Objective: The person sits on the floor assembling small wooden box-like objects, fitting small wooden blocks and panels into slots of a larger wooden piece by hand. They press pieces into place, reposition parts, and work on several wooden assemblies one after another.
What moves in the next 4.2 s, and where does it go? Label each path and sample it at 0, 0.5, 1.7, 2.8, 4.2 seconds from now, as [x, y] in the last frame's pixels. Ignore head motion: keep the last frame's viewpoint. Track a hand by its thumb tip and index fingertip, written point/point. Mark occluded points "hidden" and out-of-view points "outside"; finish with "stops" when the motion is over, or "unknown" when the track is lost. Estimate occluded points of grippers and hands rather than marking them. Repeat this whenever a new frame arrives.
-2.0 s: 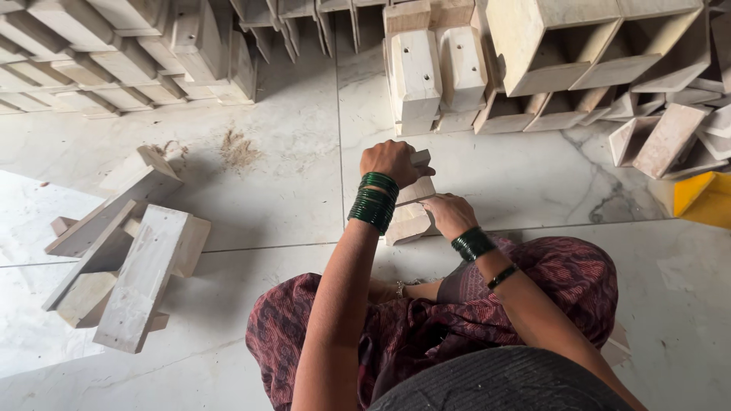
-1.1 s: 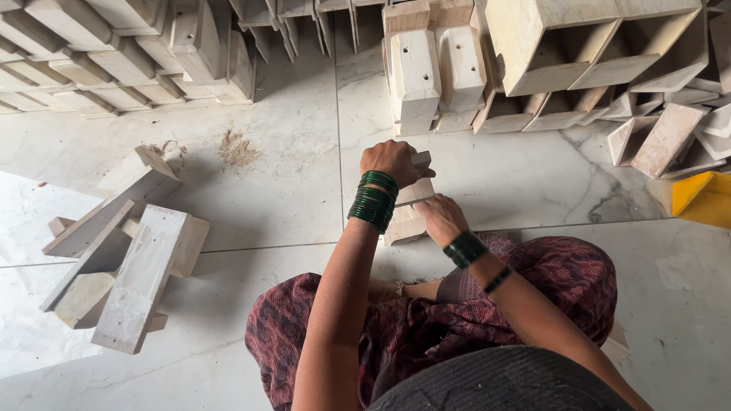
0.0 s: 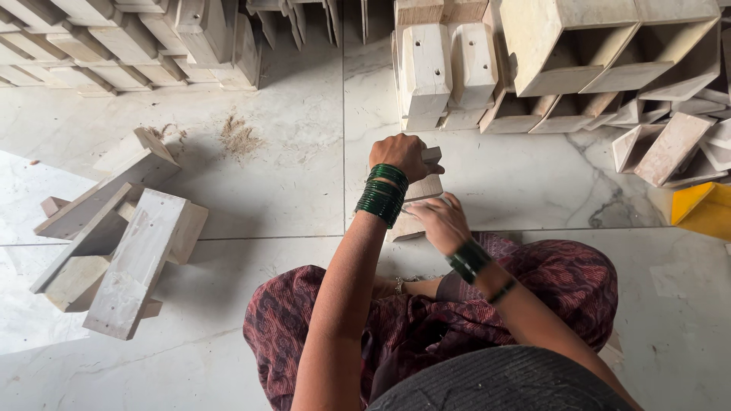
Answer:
small gray sandpaper piece: [409, 211] hidden hidden hidden [443, 201]
right hand: [421, 212]/[411, 209] [416, 210]/[411, 205] [406, 215]/[403, 217] [420, 207]/[416, 205] [440, 205]/[440, 194]

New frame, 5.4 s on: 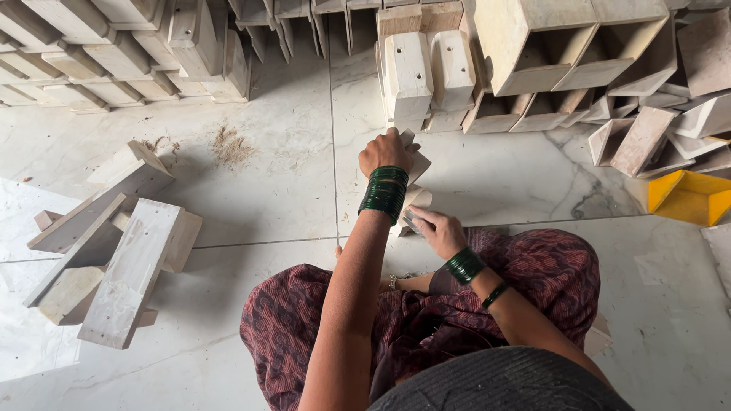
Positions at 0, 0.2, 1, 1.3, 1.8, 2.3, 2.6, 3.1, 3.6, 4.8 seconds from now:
small gray sandpaper piece: [411, 219] [421, 199] [421, 194] [423, 188] [418, 188] [412, 215] [419, 183] [415, 195] [406, 222] [419, 215]
left hand: [418, 148]/[394, 146] [412, 145]/[391, 139] [405, 142]/[388, 135] stops
right hand: [418, 211]/[416, 197] [423, 204]/[420, 193] [424, 200]/[421, 189] [425, 200]/[423, 192] [421, 200]/[418, 191] [415, 204]/[410, 194] [423, 194]/[419, 186] [419, 200]/[414, 189] [414, 204]/[410, 195] [421, 213]/[418, 203]

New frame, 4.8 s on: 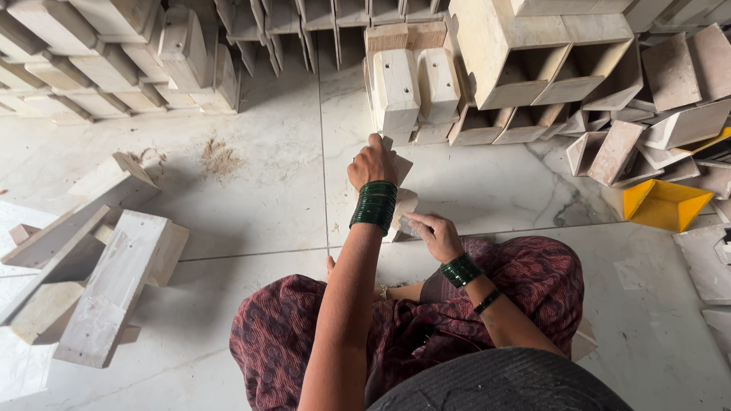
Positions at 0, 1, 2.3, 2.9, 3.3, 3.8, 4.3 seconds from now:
pale wooden shelf assembly: [401, 185] [398, 190] [388, 205] [385, 208] [381, 207] [387, 204] [391, 205]
small gray sandpaper piece: [408, 225] [394, 229] [406, 222] [402, 227] [398, 223] hidden hidden
left hand: [388, 155]/[376, 150] [393, 155]/[377, 149] [416, 182]/[386, 179] [413, 185]/[381, 184] [410, 183]/[382, 180] [413, 182]/[381, 182] [416, 182]/[384, 182]
right hand: [411, 223]/[407, 213] [399, 215]/[398, 207] [403, 212]/[403, 212] [406, 230]/[406, 222] [405, 235]/[402, 224] [383, 229]/[373, 222] [375, 228]/[375, 231]

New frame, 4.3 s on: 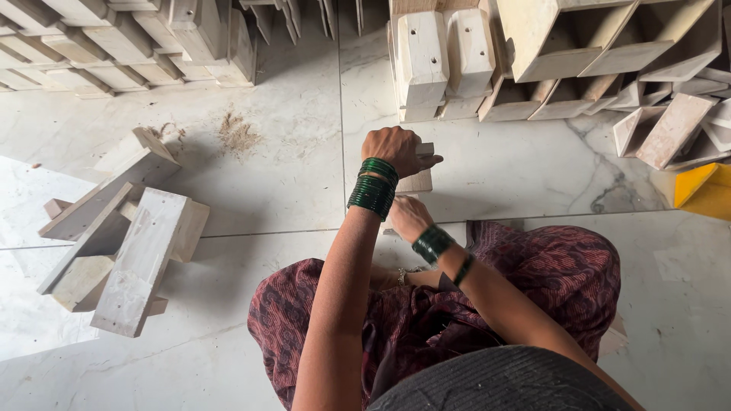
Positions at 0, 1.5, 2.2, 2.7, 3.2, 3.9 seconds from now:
right hand: [395, 208]/[395, 211] [398, 224]/[385, 222] [414, 211]/[404, 206] [414, 201]/[404, 192] [414, 201]/[404, 194] [424, 199]/[411, 193]

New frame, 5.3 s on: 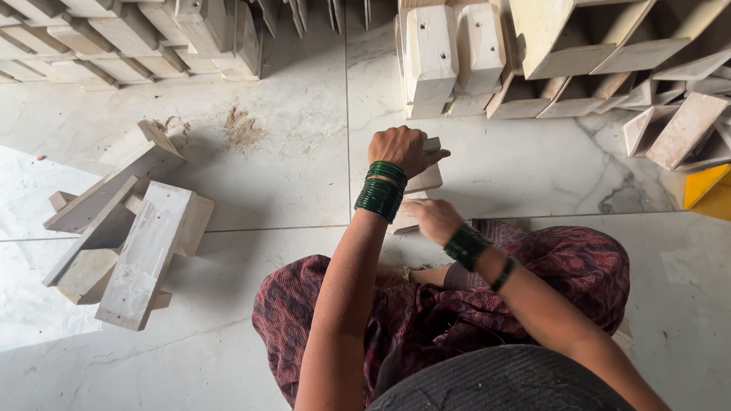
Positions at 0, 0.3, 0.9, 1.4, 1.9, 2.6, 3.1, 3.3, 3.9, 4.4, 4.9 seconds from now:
right hand: [409, 202]/[395, 200] [404, 206]/[398, 208] [409, 198]/[392, 195] [413, 192]/[408, 189] [424, 190]/[419, 187] [411, 197]/[405, 196] [417, 199]/[409, 198] [435, 198]/[423, 194] [436, 196]/[421, 191] stops

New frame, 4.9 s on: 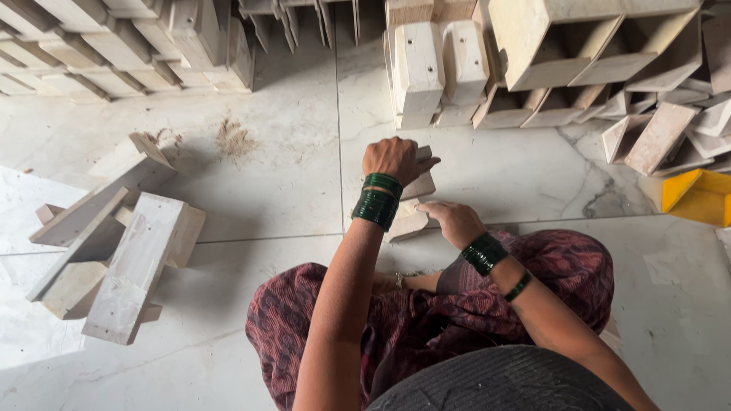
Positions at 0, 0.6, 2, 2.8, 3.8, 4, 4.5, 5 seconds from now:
left hand: [437, 162]/[406, 166] [439, 163]/[406, 167] [438, 163]/[406, 170] [437, 163]/[403, 165] [420, 175]/[412, 158] stops
right hand: [430, 203]/[414, 199] [420, 207]/[406, 201] [399, 215]/[385, 210] [403, 216]/[402, 218] [398, 215]/[394, 215] [397, 215]/[385, 210] [401, 217]/[386, 214] [408, 214]/[393, 213]

